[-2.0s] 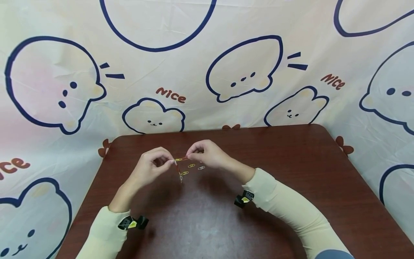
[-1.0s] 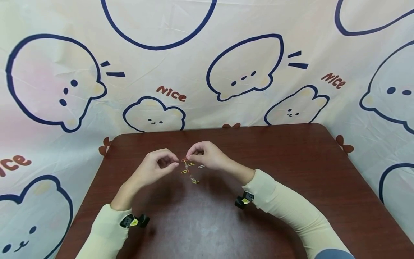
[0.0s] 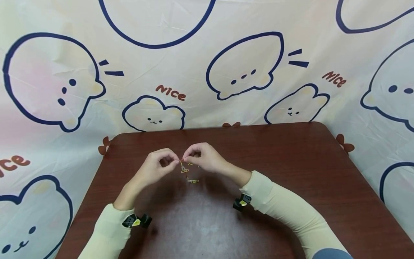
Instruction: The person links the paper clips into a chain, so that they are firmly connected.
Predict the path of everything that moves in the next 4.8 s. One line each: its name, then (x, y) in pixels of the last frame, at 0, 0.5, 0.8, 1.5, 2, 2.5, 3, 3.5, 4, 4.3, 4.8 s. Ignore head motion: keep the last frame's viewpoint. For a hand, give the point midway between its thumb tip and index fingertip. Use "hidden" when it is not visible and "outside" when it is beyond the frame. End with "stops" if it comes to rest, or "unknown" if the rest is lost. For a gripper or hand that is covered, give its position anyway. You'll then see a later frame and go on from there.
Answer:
white paper clip: (201, 166) (201, 166) (201, 166) (201, 166) (201, 166) (201, 166) (201, 166) (201, 163) (200, 156) (197, 155) (187, 157)
right hand: (180, 160) (189, 155) (195, 157) (198, 163) (197, 166) (197, 166) (199, 166) (199, 164) (198, 156) (195, 156) (186, 158)

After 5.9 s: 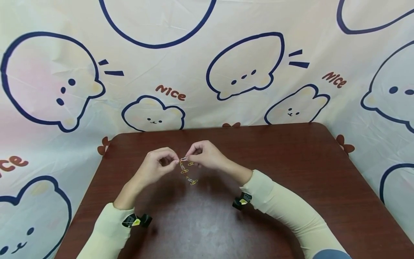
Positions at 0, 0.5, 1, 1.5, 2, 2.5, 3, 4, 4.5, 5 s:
right hand: (182, 159) (185, 157) (185, 157) (186, 157) (183, 159) (181, 159) (181, 159) (198, 150) (199, 156) (198, 159)

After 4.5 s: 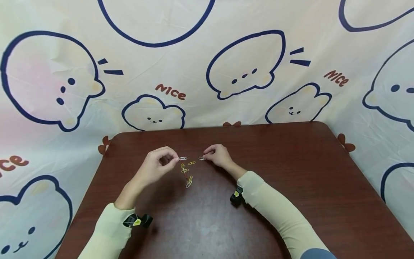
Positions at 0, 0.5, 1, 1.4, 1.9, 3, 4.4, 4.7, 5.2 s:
white paper clip: (202, 158) (202, 158) (202, 159) (204, 157) (209, 154) (193, 156) (187, 157) stops
right hand: (199, 156) (199, 158) (199, 159) (202, 158) (207, 154) (192, 156) (186, 157) stops

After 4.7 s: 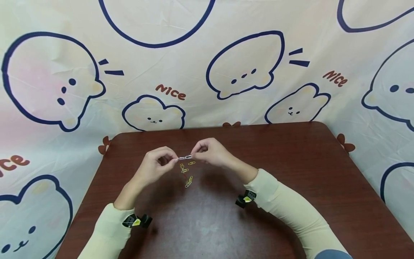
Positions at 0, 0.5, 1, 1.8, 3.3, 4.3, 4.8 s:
white paper clip: (182, 158) (187, 160) (185, 161) (178, 161) (172, 161) stops
white paper clip: (188, 157) (186, 156) (184, 157) (180, 157) (175, 159) stops
yellow paper clip: (191, 163) (191, 163) (191, 163) (191, 163) (191, 163) (195, 159) (195, 154)

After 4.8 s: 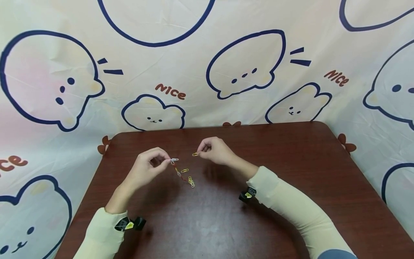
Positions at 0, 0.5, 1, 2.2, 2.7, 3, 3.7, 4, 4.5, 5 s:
yellow paper clip: (195, 154) (188, 156) (179, 158) (180, 158) (181, 156) (180, 155) (179, 156) (177, 156) (175, 157) (170, 159)
right hand: (194, 154) (187, 157) (177, 159) (179, 158) (181, 156) (179, 155) (177, 156) (176, 157) (176, 157) (180, 155)

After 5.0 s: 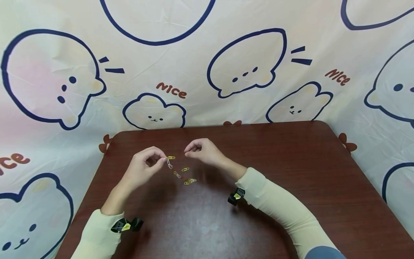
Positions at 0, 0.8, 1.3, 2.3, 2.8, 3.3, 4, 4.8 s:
yellow paper clip: (185, 169) (185, 169) (185, 169) (186, 169) (190, 163) (192, 154) (183, 152) (173, 156)
right hand: (181, 154) (184, 164) (182, 168) (184, 169) (188, 162) (190, 154) (181, 153) (171, 156)

